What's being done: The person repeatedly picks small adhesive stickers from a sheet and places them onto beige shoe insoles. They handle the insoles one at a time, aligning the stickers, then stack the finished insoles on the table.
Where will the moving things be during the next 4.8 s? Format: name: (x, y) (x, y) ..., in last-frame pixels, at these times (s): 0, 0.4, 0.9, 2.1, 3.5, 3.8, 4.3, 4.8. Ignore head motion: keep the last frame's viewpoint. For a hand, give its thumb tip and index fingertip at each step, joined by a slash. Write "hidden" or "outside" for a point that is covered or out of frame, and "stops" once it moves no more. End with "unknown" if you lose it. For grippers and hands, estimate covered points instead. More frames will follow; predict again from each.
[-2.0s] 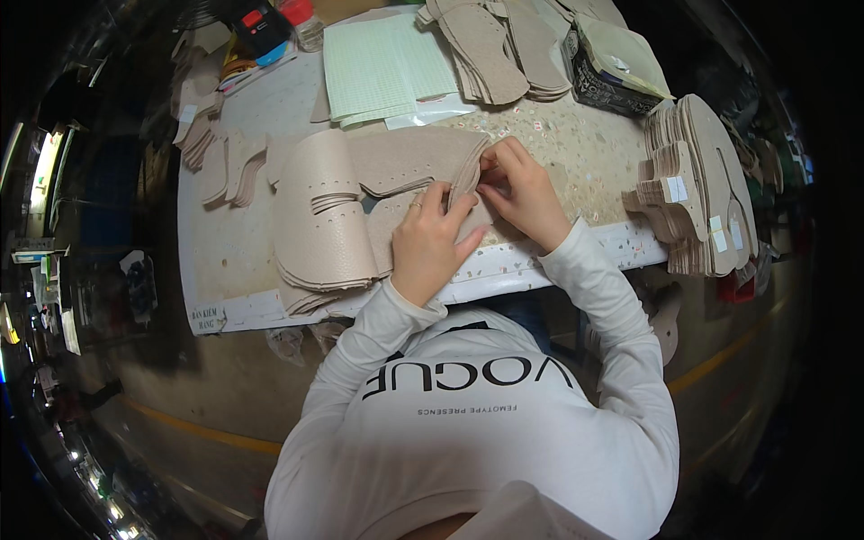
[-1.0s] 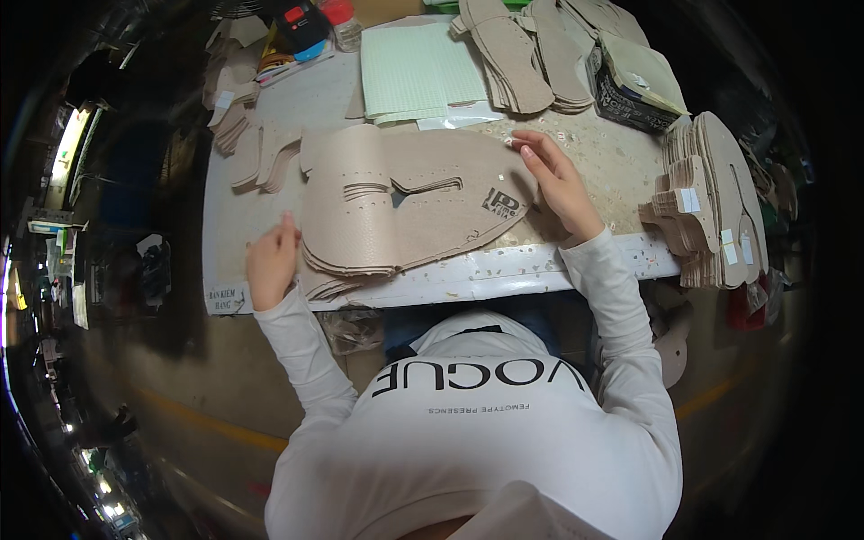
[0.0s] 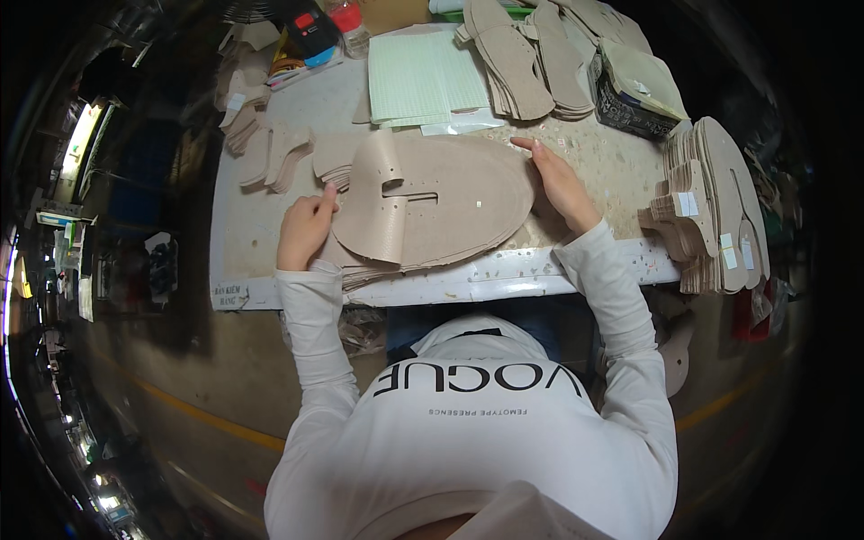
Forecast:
stack of beige shoe uppers: (425, 202) (433, 195) (429, 200) (432, 208) (235, 256) stops
left hand: (337, 190)/(330, 194) (429, 254)/(403, 198) (392, 284)/(373, 221) (420, 169)/(414, 146) (201, 260)/(177, 248) (396, 263)/(386, 242) (415, 265)/(417, 258) (407, 267)/(412, 261)
right hand: (534, 143)/(513, 144) (535, 147)/(513, 146) (502, 190)/(526, 148) (528, 226)/(550, 195) (618, 153)/(608, 136) (638, 10)/(640, 8) (624, 46)/(632, 49) (620, 61)/(628, 57)

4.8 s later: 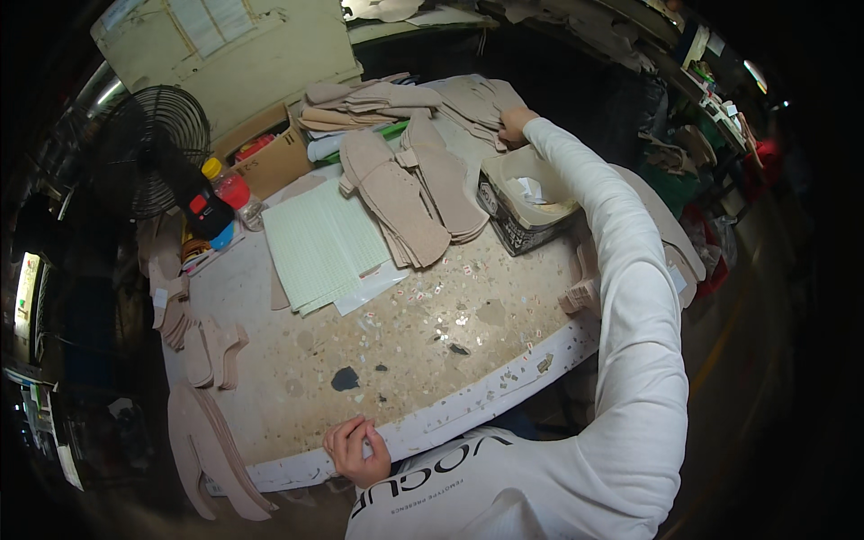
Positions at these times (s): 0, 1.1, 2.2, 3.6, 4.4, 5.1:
beige U-shaped shoe upper: hidden (333, 505) (428, 392) (443, 382) (412, 385) (547, 313)
beige U-shaped shoe upper: hidden (310, 418) (381, 396) (382, 386) (355, 396) (369, 381)
small perforated beige Y-shaped piece: hidden hidden (378, 318) (279, 363) stops
left hand: (367, 428)/(369, 422) (251, 405)/(258, 372) (319, 382)/(305, 373) (327, 384)/(321, 382) (341, 419)/(319, 380) (349, 405)/(329, 366)
right hand: (500, 135)/(507, 126) (362, 154)/(306, 170) (397, 294)/(382, 296) (395, 302)/(393, 284) (414, 297)/(405, 281) (653, 223)/(647, 181)

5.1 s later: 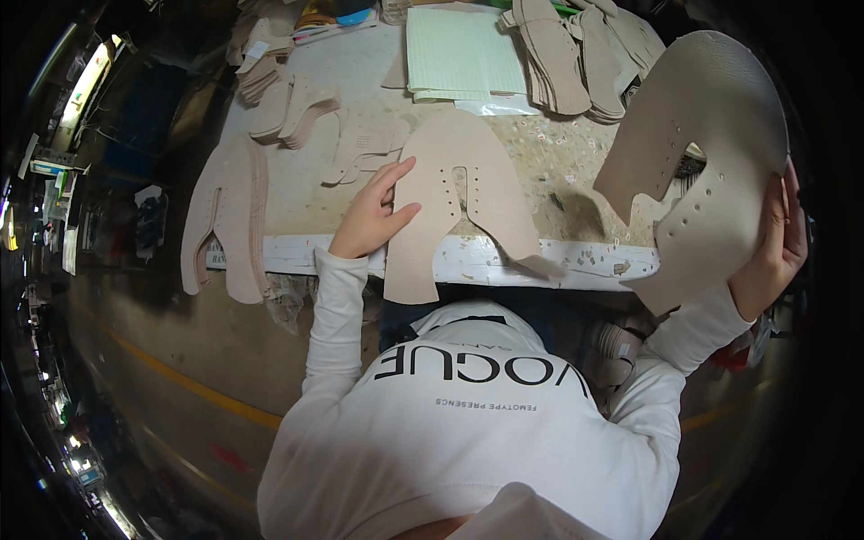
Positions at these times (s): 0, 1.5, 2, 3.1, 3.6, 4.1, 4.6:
beige U-shaped shoe upper: (709, 155) (506, 244) stops
beige U-shaped shoe upper: (456, 186) (437, 219) stops
small perforated beige Y-shaped piece: (358, 146) (452, 194) (412, 172) (434, 163) (303, 100) stops
small perforated beige Y-shaped piece: hidden (476, 201) (461, 191) (438, 168) hidden hidden hidden
beige shoe tongue piece: hidden (495, 213) (480, 210) (480, 210) (480, 210) (480, 210) (485, 191)
left hand: (416, 210)/(416, 160) (420, 183)/(412, 179) (399, 180)/(395, 161) (417, 182)/(412, 153) (295, 91)/(286, 90) (318, 102)/(304, 74) (465, 203)/(480, 160)
right hand: (774, 186)/(778, 154) (557, 164)/(550, 143) (492, 204)/(494, 186) (478, 165)/(466, 152) (526, 151)/(510, 141) (529, 154)/(512, 146) (500, 216)/(499, 206)

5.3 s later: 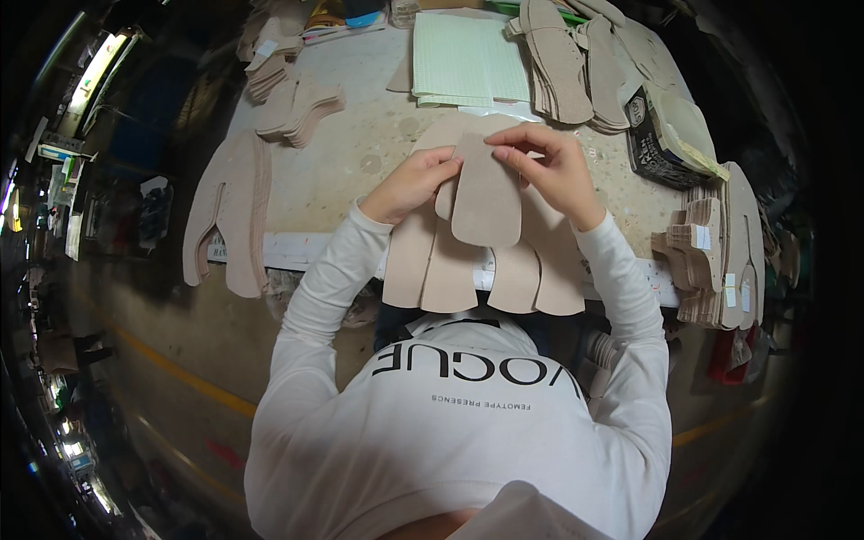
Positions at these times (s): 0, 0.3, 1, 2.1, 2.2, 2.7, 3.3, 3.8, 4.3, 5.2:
beige U-shaped shoe upper: (520, 243) (520, 243) (520, 243) (500, 203) (502, 206) (500, 210) (494, 203) (479, 201) (474, 192) (474, 191)
beige shoe tongue piece: (486, 196) (467, 176) (276, 99) (283, 101) stops
beige shoe tongue piece: (448, 200) (464, 185) hidden hidden hidden hidden hidden hidden hidden hidden
left hand: (460, 154)/(475, 164) (468, 163)/(472, 147) (267, 100)/(262, 96) (486, 112)/(509, 138) (483, 114)/(509, 143) (480, 114)/(504, 148) (489, 116)/(490, 138) (474, 94)/(455, 118) (451, 82)/(437, 104) (433, 84)/(428, 97)
right hand: (497, 155)/(490, 143) (498, 135)/(488, 125) (534, 130)/(524, 123) (531, 128)/(505, 138) (536, 129)/(502, 147) (534, 128)/(497, 155) (499, 133)/(497, 152) (457, 126)/(468, 142) (476, 191)/(472, 184) (520, 322)/(528, 329)

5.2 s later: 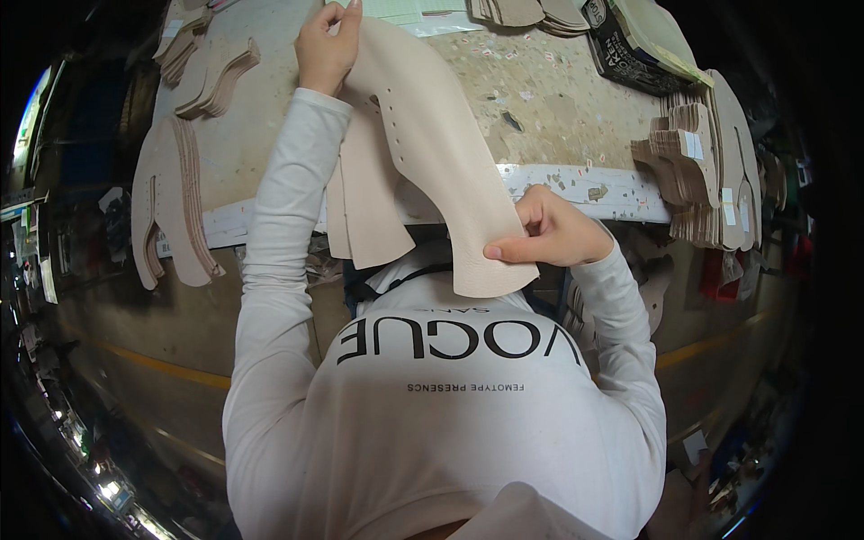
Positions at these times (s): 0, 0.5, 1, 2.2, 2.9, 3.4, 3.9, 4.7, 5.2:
beige U-shaped shoe upper: (412, 115) (428, 117) (422, 120) (432, 119) (432, 118) (416, 103) (412, 94) (423, 119) (414, 106)
left hand: (351, 13)/(348, 27) (389, 12)/(382, 29) (409, 37)/(424, 26) (416, 220)/(432, 212) (342, 67)/(356, 47) (375, 25)/(404, 40) (358, 25)/(396, 48) (340, 44)/(336, 48) (368, 28)/(396, 47)
right hand: (488, 256)/(500, 263) (543, 291)/(540, 294) outside (429, 15)/(445, 29) (408, 22)/(406, 38) (442, 25)/(419, 38) (445, 23)/(416, 61) (436, 62)/(447, 68) (429, 49)/(431, 59)

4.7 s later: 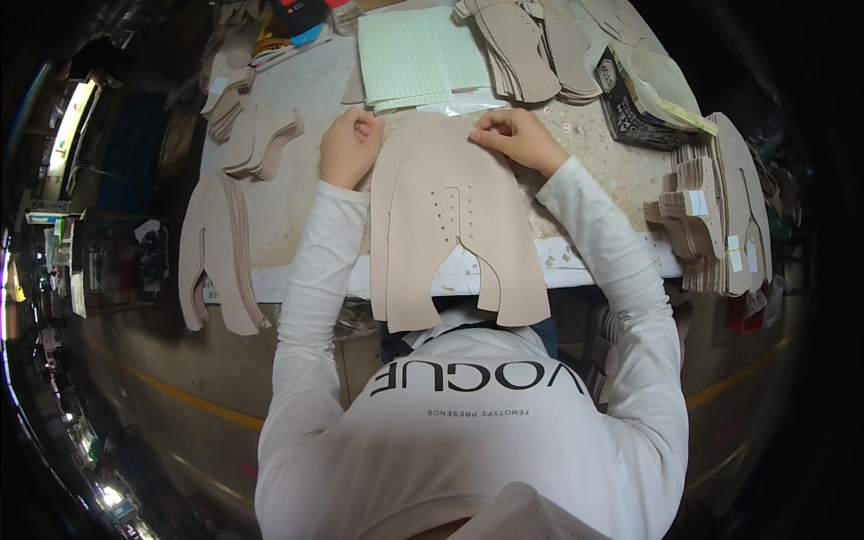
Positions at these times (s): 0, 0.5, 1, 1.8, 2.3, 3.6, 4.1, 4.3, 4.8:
beige U-shaped shoe upper: (456, 200) (450, 194) (448, 196) (450, 207) (380, 286) stops
beige U-shaped shoe upper: (381, 223) (381, 223) (381, 223) (377, 213) (343, 102) (465, 216) (464, 222) (463, 221) (460, 212)
left hand: (378, 118)/(375, 120) (405, 108)/(430, 124) (404, 110)/(424, 130) (396, 129)/(380, 132) (269, 42)/(274, 48) (416, 117)/(456, 137) (415, 122)/(452, 147) (416, 123)/(453, 147) (442, 115)/(437, 134)
right hand: (466, 138)/(476, 142) (459, 130)/(461, 137) (460, 130)/(462, 138) (435, 165)/(435, 135) (518, 74)/(493, 88) (477, 113)/(449, 138) (481, 110)/(448, 146) (481, 110)/(448, 147) (432, 140)/(456, 137)

